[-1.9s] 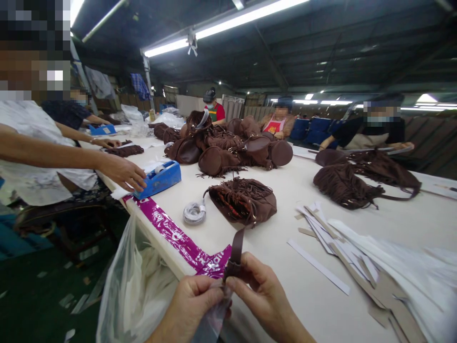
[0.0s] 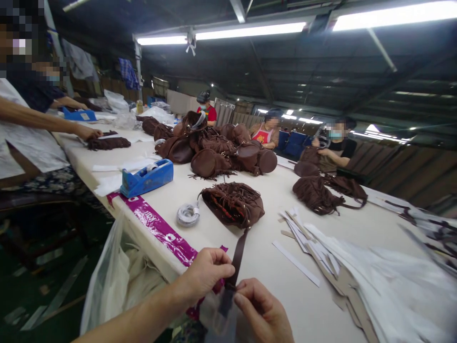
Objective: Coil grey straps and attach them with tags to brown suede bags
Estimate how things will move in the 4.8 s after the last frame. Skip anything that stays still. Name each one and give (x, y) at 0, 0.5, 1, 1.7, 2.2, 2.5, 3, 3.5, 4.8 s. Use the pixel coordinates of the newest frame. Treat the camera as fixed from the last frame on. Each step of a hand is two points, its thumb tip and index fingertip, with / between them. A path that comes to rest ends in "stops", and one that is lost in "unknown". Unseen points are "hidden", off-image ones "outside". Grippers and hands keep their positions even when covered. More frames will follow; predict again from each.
brown strap with translucent plastic sleeve: (226, 305) (239, 295) (244, 266) (270, 263) (283, 284) (254, 279) (289, 264) (327, 217) (279, 219)
left hand: (234, 272)/(230, 272) (240, 270)/(237, 278) (248, 240)/(239, 245) (275, 240)/(268, 241) (266, 225)/(268, 231) (266, 221)/(270, 229) (266, 228)/(270, 232) (298, 222)/(294, 222) (283, 219)/(283, 226)
right hand: (237, 296)/(238, 309) (246, 270)/(248, 283) (253, 248)/(256, 262) (266, 215)/(267, 219) (281, 255)/(263, 272) (281, 270)/(263, 288) (297, 287)/(285, 276) (329, 235)/(322, 224) (285, 227)/(271, 217)

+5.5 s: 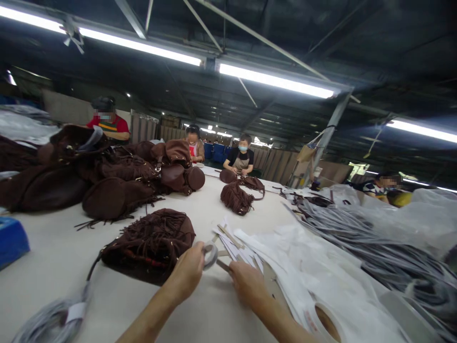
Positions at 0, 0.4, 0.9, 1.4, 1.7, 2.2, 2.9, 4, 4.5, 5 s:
brown strap with translucent plastic sleeve: (209, 255) (217, 258) (221, 260) (217, 259) (215, 257) (218, 261) (218, 264) (223, 254) (233, 255) (227, 261)
tan and white paper strip: (224, 266) (242, 302) (249, 312) (238, 300) (235, 300) (239, 286) stops
tan and white paper strip: hidden hidden hidden hidden hidden (240, 264) (248, 283) (228, 232) (244, 246) (253, 288)
left hand: (201, 254)/(207, 258) (204, 257)/(210, 244) (207, 260)/(214, 247) (203, 257)/(209, 245) (203, 257)/(209, 247) (206, 259)/(216, 248) (204, 260)/(214, 246) (225, 248)/(225, 250) (229, 263)/(232, 263) (230, 270)/(226, 272)
right hand: (233, 270)/(228, 277) (230, 279)/(232, 297) (242, 287)/(241, 309) (243, 302)/(244, 311) (242, 300)/(244, 309) (243, 275)/(248, 283) (239, 268)/(239, 281) (233, 244)/(227, 243) (241, 256)/(243, 252) (253, 297)/(255, 311)

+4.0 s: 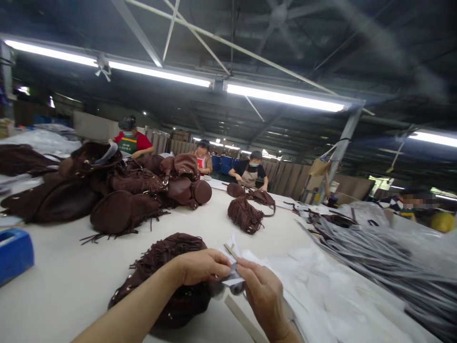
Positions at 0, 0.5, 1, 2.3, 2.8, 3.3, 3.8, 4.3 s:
brown strap with translucent plastic sleeve: (230, 284) (242, 285) (234, 293) (237, 311) (235, 308) (235, 307) (239, 303) (236, 299)
tan and white paper strip: (236, 256) (255, 275) (266, 332) (250, 318) (245, 312) (239, 311) (246, 311) (233, 288)
left hand: (233, 276)/(233, 278) (237, 296)/(241, 296) (238, 306)/(234, 307) (231, 323)/(228, 324) (231, 326)/(228, 328) (232, 327)/(226, 330) (235, 319)/(230, 323) (236, 313)/(234, 313)
right hand: (242, 272)/(235, 269) (251, 286)/(253, 282) outside (238, 309)/(240, 326) (234, 309)/(242, 318) (238, 309)/(242, 314) (242, 303)/(254, 307) (261, 339)/(252, 310)

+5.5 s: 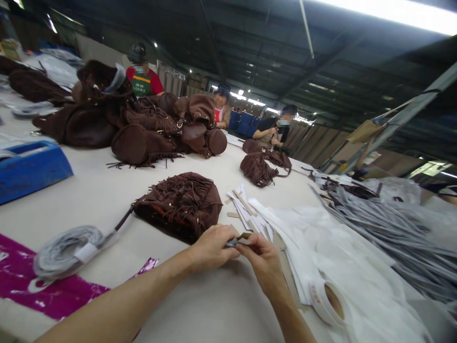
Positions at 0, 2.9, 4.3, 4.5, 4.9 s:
brown strap with translucent plastic sleeve: (233, 243) hidden (231, 228) (234, 229) (236, 226)
tan and white paper strip: (243, 238) hidden (236, 228) (239, 229) (240, 226)

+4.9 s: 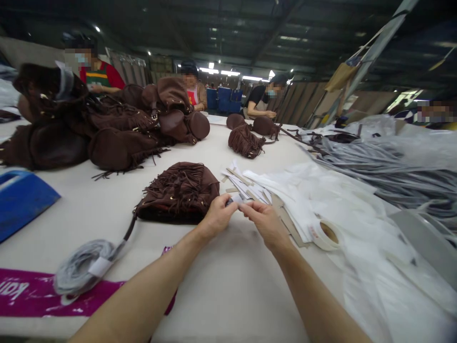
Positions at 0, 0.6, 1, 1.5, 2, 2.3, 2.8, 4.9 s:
brown fringed suede bag: (179, 192) (179, 192) (179, 192) (179, 192) (179, 192) (179, 192) (179, 192) (181, 209)
brown strap with translucent plastic sleeve: (234, 201) (239, 206) (239, 210) (243, 214) (246, 220) (240, 222) (234, 220) hidden
tan and white paper strip: (237, 200) (238, 205) (240, 208) (245, 211) (248, 216) (243, 218) (242, 218) hidden
left hand: (238, 207)/(238, 208) (239, 205)/(236, 213) (240, 205)/(234, 215) (243, 209)/(239, 219) (245, 213)/(245, 223) (240, 214)/(245, 216) (234, 211)/(235, 205) (139, 236)/(147, 224)
right hand: (240, 207)/(243, 216) (241, 210)/(243, 220) (239, 215)/(244, 212) (244, 218)/(253, 206) (245, 223)/(249, 226) (242, 217)/(253, 234) (244, 220)/(247, 228) (209, 241)/(194, 217)

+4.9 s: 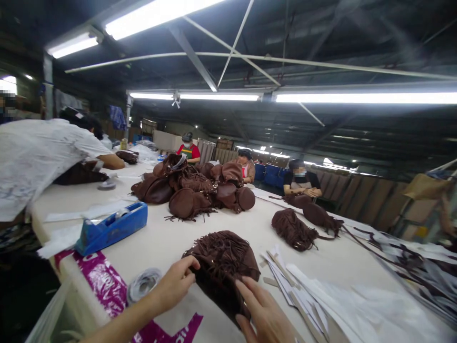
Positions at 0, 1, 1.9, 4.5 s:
brown strap with translucent plastic sleeve: hidden (266, 321) (205, 308) hidden
left hand: (192, 276)/(199, 268) (225, 253)/(224, 251) (211, 307)/(208, 310) unknown
right hand: (245, 321)/(236, 283) (227, 265)/(223, 263) (222, 302)/(209, 275) unknown

